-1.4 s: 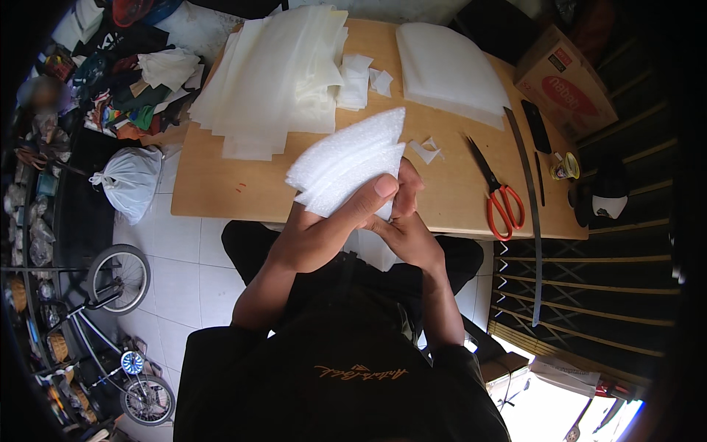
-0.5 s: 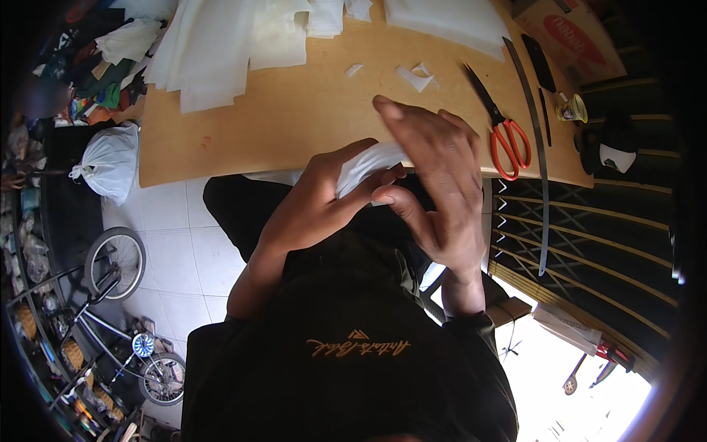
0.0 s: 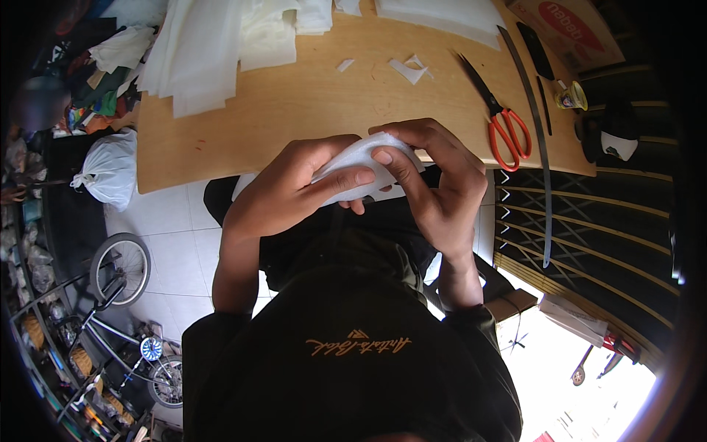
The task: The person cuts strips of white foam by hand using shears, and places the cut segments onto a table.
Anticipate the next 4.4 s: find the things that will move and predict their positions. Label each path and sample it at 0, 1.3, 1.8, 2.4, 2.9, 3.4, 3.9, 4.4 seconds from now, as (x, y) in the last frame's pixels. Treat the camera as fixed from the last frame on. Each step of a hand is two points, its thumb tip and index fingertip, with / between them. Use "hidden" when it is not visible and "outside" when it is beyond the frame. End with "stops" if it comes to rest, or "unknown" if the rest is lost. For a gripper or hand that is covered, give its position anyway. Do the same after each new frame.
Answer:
stack of white foam strips: (359, 166) (340, 153) (334, 154) (318, 146) (328, 154) (341, 159) (344, 156) (340, 161)
orange-handled shears: (498, 113) (498, 115) (499, 116) (527, 190) (424, 218) (424, 205) (427, 204) (419, 205)
left hand: (373, 173)/(382, 156) (373, 152)/(371, 160) (368, 146)/(368, 151) (359, 133)/(347, 125) (380, 135)/(367, 134) (385, 147)/(374, 145) (387, 135)/(378, 140) (385, 142)/(377, 146)
right hand: (380, 156)/(380, 136) (511, 128)/(516, 121) (505, 136)/(515, 128) (528, 224)/(498, 187) (418, 271)/(411, 231) (412, 259)/(419, 218) (427, 257)/(419, 218) (408, 228)/(420, 225)

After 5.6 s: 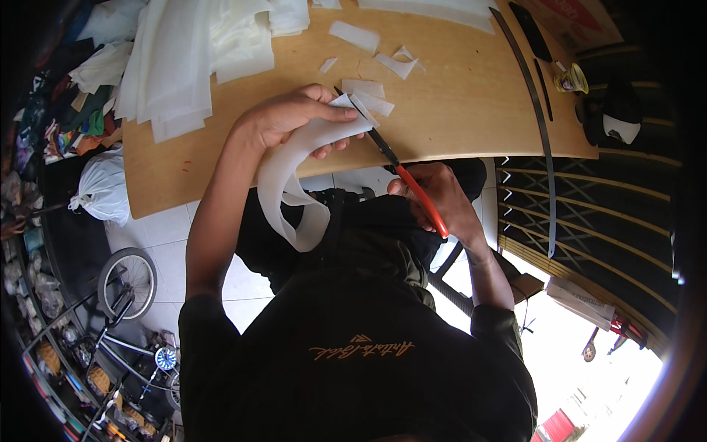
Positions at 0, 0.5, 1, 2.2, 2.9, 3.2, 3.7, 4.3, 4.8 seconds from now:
stack of white foam strips: (304, 146) (327, 187) (340, 209) (313, 175) (307, 174) (309, 176) (294, 166) (325, 208) (340, 228)
orange-handled shears: (398, 167) (420, 171) (407, 172) (397, 214) (392, 214) (388, 203) (384, 186) (417, 202) (401, 194)
left hand: (358, 113)/(351, 121) (360, 142)/(352, 155) (359, 183)/(357, 170) (344, 152)/(338, 141) (341, 150)/(334, 139) (349, 157)/(343, 141) (341, 144)/(334, 133) (354, 178)/(349, 159) (370, 213)/(358, 188)
right hand: (385, 187)/(400, 194) (402, 211)/(395, 199) (377, 187)/(381, 183) (382, 259)/(402, 233) (373, 242)/(407, 234) (370, 244)/(401, 224) (371, 208)/(392, 213) (405, 237)/(395, 222) (377, 209)/(384, 207)

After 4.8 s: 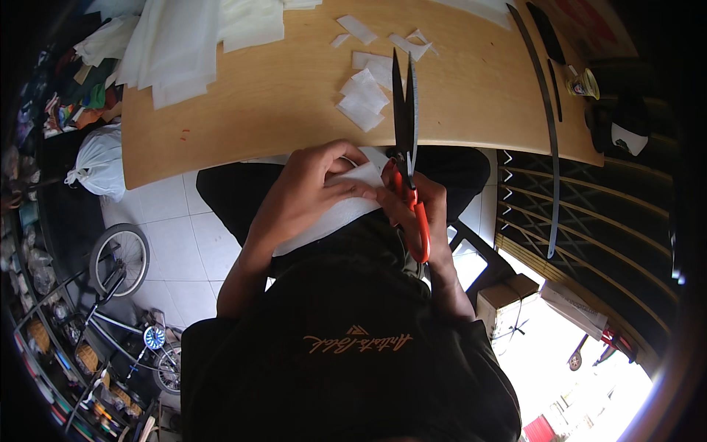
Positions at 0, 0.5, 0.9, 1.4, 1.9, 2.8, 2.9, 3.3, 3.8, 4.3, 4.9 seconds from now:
stack of white foam strips: (340, 207) (332, 167) (344, 162) (338, 165) (327, 160) (308, 156) (309, 156) (300, 149) (299, 150) (311, 170) (332, 156)
orange-handled shears: (407, 177) (422, 207) (414, 219) (412, 202) (402, 195) (396, 183) (396, 183) (396, 178) (401, 180) (389, 219) (413, 207)
left hand: (373, 193)/(362, 167) (349, 143)/(341, 137) (359, 139)/(350, 132) (361, 142)/(351, 126) (350, 132)/(343, 126) (344, 122)/(332, 131) (346, 122)/(333, 131) (347, 121)/(338, 121) (347, 120)/(336, 119) (337, 140)/(335, 133) (349, 131)/(344, 120)
right hand: (380, 190)/(387, 189) (414, 247)/(407, 217) (402, 263)/(414, 231) (398, 251)/(421, 219) (381, 227)/(414, 213) (381, 219)/(414, 212) (379, 217)/(414, 212) (381, 200)/(405, 205) (399, 208)/(414, 218) (367, 249)/(383, 235) (406, 251)/(395, 222)

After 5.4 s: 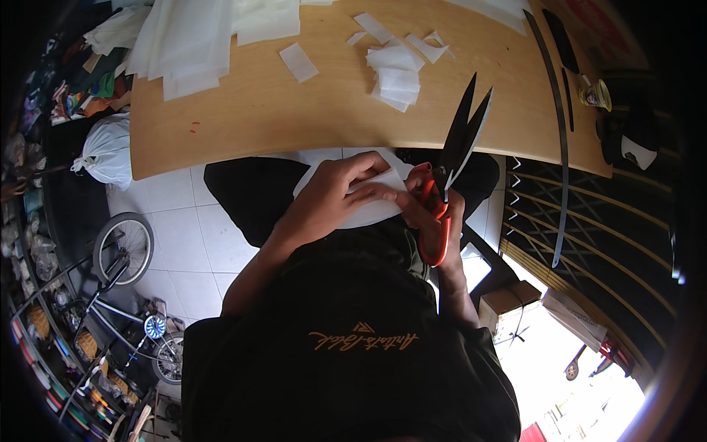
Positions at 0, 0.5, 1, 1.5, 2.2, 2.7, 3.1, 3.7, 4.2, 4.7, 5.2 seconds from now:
stack of white foam strips: (362, 199) (366, 182) (355, 160) (346, 164) (308, 142) (301, 142) (302, 144) (299, 148) (363, 189) (355, 188) (326, 166)
orange-handled shears: (441, 182) (446, 176) (419, 223) (416, 206) (402, 175) (402, 171) (403, 168) (413, 178) (434, 164) (439, 164) (418, 223)
left hand: (390, 194)/(388, 177) (381, 171)/(366, 162) (366, 139)/(358, 128) (367, 138)/(362, 132) (352, 113)/(343, 111) (361, 113)/(353, 117) (360, 115)/(354, 117) (355, 112)/(350, 115) (384, 171)/(380, 152) (371, 182)/(366, 169) (342, 140)/(337, 141)
right hand: (397, 195)/(406, 194) (412, 183)/(413, 184) (402, 263)/(414, 236) (389, 236)/(427, 227) (380, 195)/(414, 206) (384, 196)/(417, 209) (388, 184)/(419, 211) (395, 200)/(411, 217) (390, 179)/(390, 177) (398, 169)/(399, 180) (402, 284)/(414, 238)

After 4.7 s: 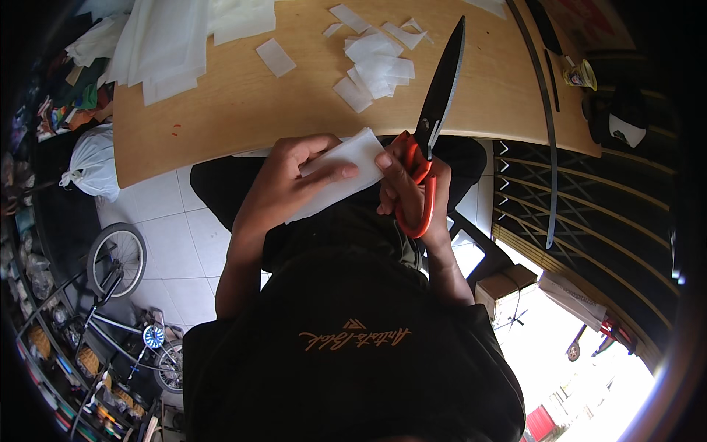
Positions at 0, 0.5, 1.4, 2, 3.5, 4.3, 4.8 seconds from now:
stack of white foam strips: (337, 180) (306, 160) (317, 163) (302, 156) (296, 157) (310, 178) (311, 183)
orange-handled shears: (422, 149) (405, 212) (401, 185) (389, 174) (394, 183) (417, 163) (408, 180)
left hand: (354, 172)/(348, 160) (320, 132)/(316, 134) (337, 131)/(333, 128) (328, 121)/(326, 123) (336, 114)/(328, 115) (338, 146)/(335, 145) (342, 153)/(338, 149)
right hand: (380, 157)/(382, 168) (392, 275)/(403, 227) (382, 226)/(416, 207) (370, 215)/(403, 198) (375, 209)/(387, 215) (385, 195)/(380, 190) (436, 246)/(363, 187)

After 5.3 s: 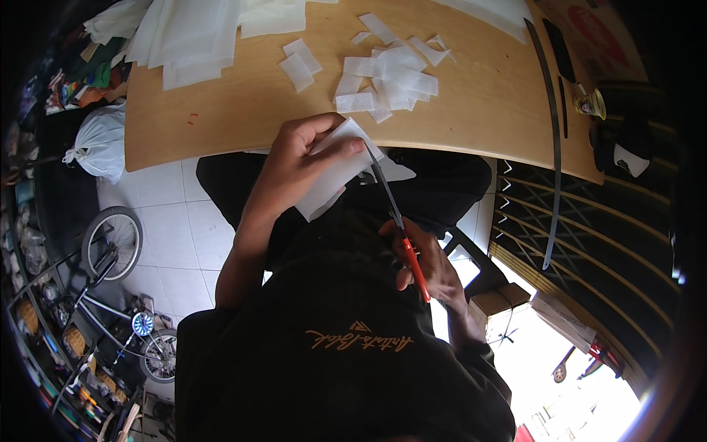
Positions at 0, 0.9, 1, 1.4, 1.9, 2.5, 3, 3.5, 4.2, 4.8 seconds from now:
stack of white foam strips: (334, 175) (328, 184) (329, 184) (323, 178) (331, 183) (329, 175) (316, 157) (305, 157) (289, 151) (286, 147)
orange-handled shears: (401, 230) (411, 223) (411, 223) (409, 223) (408, 217) (412, 209) (406, 185) (403, 181) (403, 176) (397, 165)
left hand: (360, 146)/(356, 138) (354, 159)/(344, 134) (352, 163)/(346, 140) (343, 155)/(340, 146) (359, 157)/(349, 143) (355, 150)/(350, 138) (353, 122)/(344, 118) (344, 124)/(334, 120) (345, 114)/(331, 113) (352, 109)/(340, 111)
right hand: (386, 293)/(388, 232) (399, 259)/(417, 249) (397, 259)/(414, 247) (392, 278)/(406, 236) (396, 271)/(413, 229) (403, 266)/(414, 221) (389, 214)/(412, 209) (390, 212)/(414, 209) (392, 208)/(411, 206) (383, 183)/(399, 196)

